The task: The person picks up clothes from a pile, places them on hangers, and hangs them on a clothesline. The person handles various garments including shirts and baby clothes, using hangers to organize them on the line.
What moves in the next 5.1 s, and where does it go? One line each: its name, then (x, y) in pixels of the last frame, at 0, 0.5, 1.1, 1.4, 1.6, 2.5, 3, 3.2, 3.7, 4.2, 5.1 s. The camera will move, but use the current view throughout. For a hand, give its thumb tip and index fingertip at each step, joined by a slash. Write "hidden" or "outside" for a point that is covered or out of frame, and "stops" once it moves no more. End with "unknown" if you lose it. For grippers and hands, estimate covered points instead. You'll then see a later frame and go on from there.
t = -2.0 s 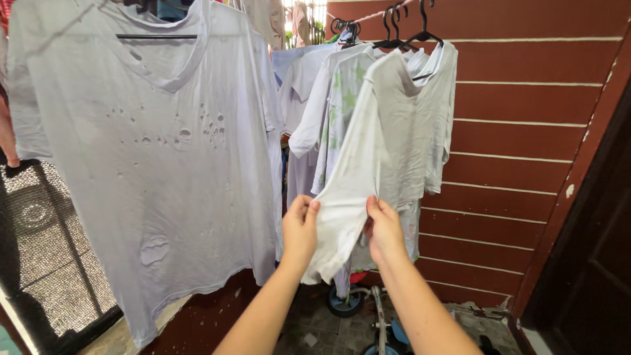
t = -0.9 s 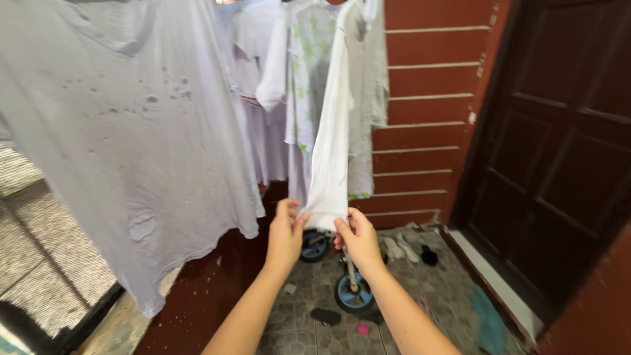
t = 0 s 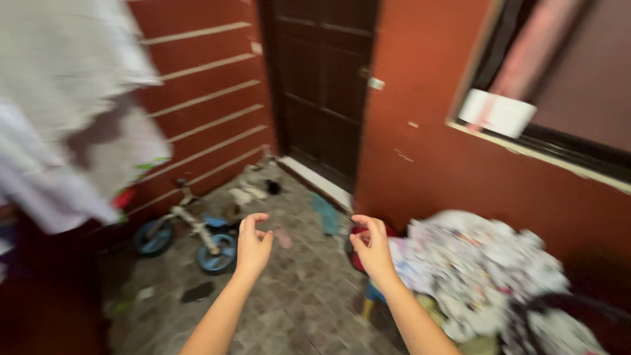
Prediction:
bunch of white clothes with colorful prints: (562, 335) (562, 335) (562, 335) outside outside (573, 236) (525, 235) (493, 269) (474, 288) (487, 289) (520, 291)
left hand: (270, 233)/(265, 217) (408, 297)/(410, 280) outside outside outside (493, 232)/(488, 228) (468, 235)/(458, 221) (456, 281)/(450, 262) outside/(502, 337) outside/(502, 347) outside/(501, 328)
right hand: (352, 237)/(354, 219) (501, 332)/(512, 313) outside outside outside (579, 247)/(585, 232) (532, 248)/(536, 244) (518, 290)/(524, 279) outside outside (555, 321)/(540, 311)

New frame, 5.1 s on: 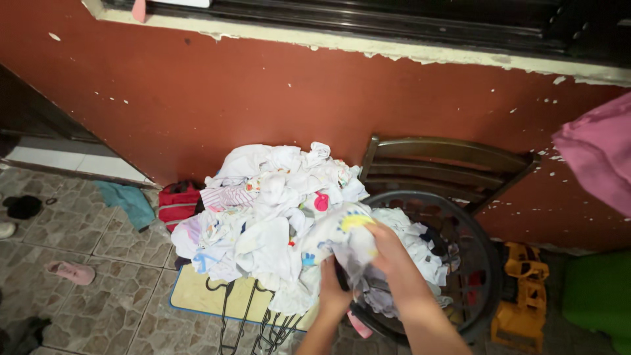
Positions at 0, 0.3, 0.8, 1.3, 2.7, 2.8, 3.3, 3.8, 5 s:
bunch of white clothes with colorful prints: (314, 232) (292, 218) (278, 235) stops
black round laundry basket: (419, 268) (419, 268) (419, 268) (428, 282) outside outside outside outside outside
bunch of small white and grey clothes: (409, 256) (409, 256) (409, 256) (394, 275) outside outside outside hidden outside
left hand: (358, 287)/(329, 255) (323, 223)/(289, 196) (333, 261)/(316, 238) (375, 288)/(366, 264) outside outside outside outside outside
right hand: (362, 226)/(350, 221) (326, 199)/(322, 176) (394, 282)/(398, 252) (401, 295)/(404, 258) outside outside/(135, 354) outside/(130, 340) outside outside

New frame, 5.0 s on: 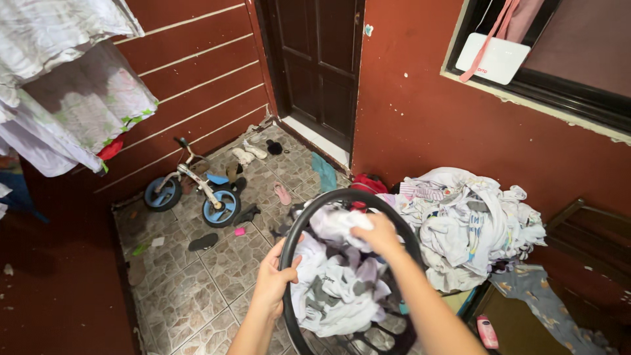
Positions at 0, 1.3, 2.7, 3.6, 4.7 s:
black round laundry basket: (353, 276) (478, 334) (551, 335) (576, 305) (576, 305)
bunch of small white and grey clothes: (337, 271) (485, 319) (542, 298) stops
small white T-shirt with pink stains: (340, 225) (559, 338) (558, 305) (410, 246) (330, 236)
left hand: (296, 278)/(298, 236) (421, 296)/(418, 277) (509, 310)/(502, 294) (323, 217)/(329, 214) (284, 218)/(287, 218)
right hand: (352, 233)/(358, 226) (578, 333)/(607, 339) (587, 319)/(588, 316) (509, 228)/(494, 226) (404, 208)/(406, 208)

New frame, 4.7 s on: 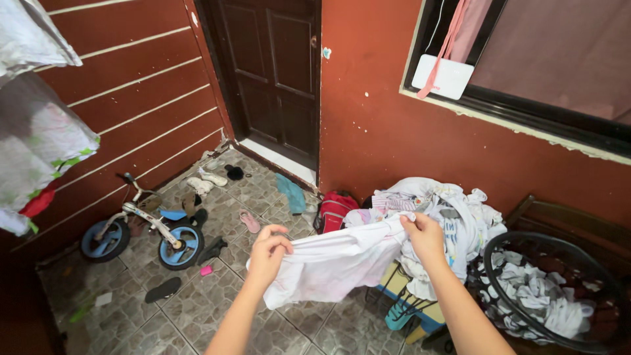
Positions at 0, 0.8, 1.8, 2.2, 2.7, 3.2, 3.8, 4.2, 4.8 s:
small white T-shirt with pink stains: (335, 261) (290, 283) (288, 314) (295, 304) (255, 301) (217, 292) (272, 284) (270, 269) (287, 280)
black plastic hanger: hidden (374, 279) (380, 270) (368, 277) (293, 252) (271, 263) (283, 256) (293, 227) (274, 238)
left hand: (283, 249)/(288, 248) (304, 294)/(309, 269) (287, 339)/(293, 306) (276, 322)/(284, 293) (233, 287)/(243, 261) (203, 276)/(213, 246) (244, 251)/(247, 237) (252, 232)/(249, 224) (241, 265)/(237, 256)
right hand: (403, 221)/(403, 221) (373, 278)/(379, 262) (360, 290)/(364, 282) (338, 289)/(336, 274) (347, 260)/(337, 253) (327, 274)/(318, 264) (338, 255)/(326, 248) (331, 238)/(317, 231) (318, 232)/(305, 225)

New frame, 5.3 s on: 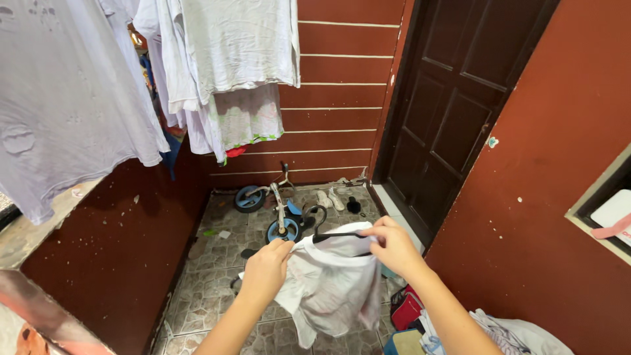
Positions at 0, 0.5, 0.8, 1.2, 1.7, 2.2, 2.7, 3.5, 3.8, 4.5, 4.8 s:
small white T-shirt with pink stains: (327, 286) (304, 255) (281, 239) (267, 211) (276, 177) (258, 49) (267, 19) (232, 7) (232, 7) hidden hidden
black plastic hanger: (323, 240) (301, 216) (278, 193) (269, 168) (275, 128) outside outside hidden hidden hidden hidden
left hand: (290, 255)/(291, 247) (265, 223)/(268, 216) (242, 198)/(244, 193) (236, 173)/(239, 167) (218, 134)/(222, 133) (215, 67)/(200, 41) (233, 56)/(218, 25) (247, 83)/(221, 45) (313, 125)/(321, 94) (408, 269)/(430, 257) (418, 316)/(441, 300)
right hand: (368, 244)/(362, 235) (363, 213)/(361, 208) (333, 198)/(331, 192) (316, 183)/(317, 176) (338, 143)/(336, 144) outside outside (273, 29)/outside (374, 113)/(390, 71) (510, 345)/(531, 317) outside/(505, 350)

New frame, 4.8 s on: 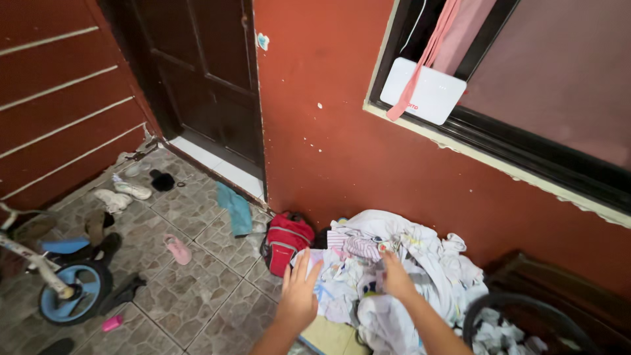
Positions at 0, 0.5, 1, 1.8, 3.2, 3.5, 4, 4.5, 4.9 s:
pink-and-white striped garment: (355, 244) (355, 244) (361, 245) (413, 248) (396, 288) (388, 314) (385, 308) (325, 328) (266, 313)
left hand: (310, 296)/(320, 263) (316, 311)/(324, 283) (333, 302)/(339, 276) (392, 269)/(393, 252) (347, 282)/(350, 273) (335, 269)/(335, 273) (363, 317)/(354, 291) (331, 281)/(330, 281) (288, 323)/(296, 295)
right hand: (383, 272)/(381, 247) (375, 269)/(381, 269) (386, 261)/(385, 256) (451, 263)/(439, 241) (455, 274)/(447, 267) (447, 287)/(446, 274) (411, 303)/(403, 274) (398, 316)/(399, 304) outside

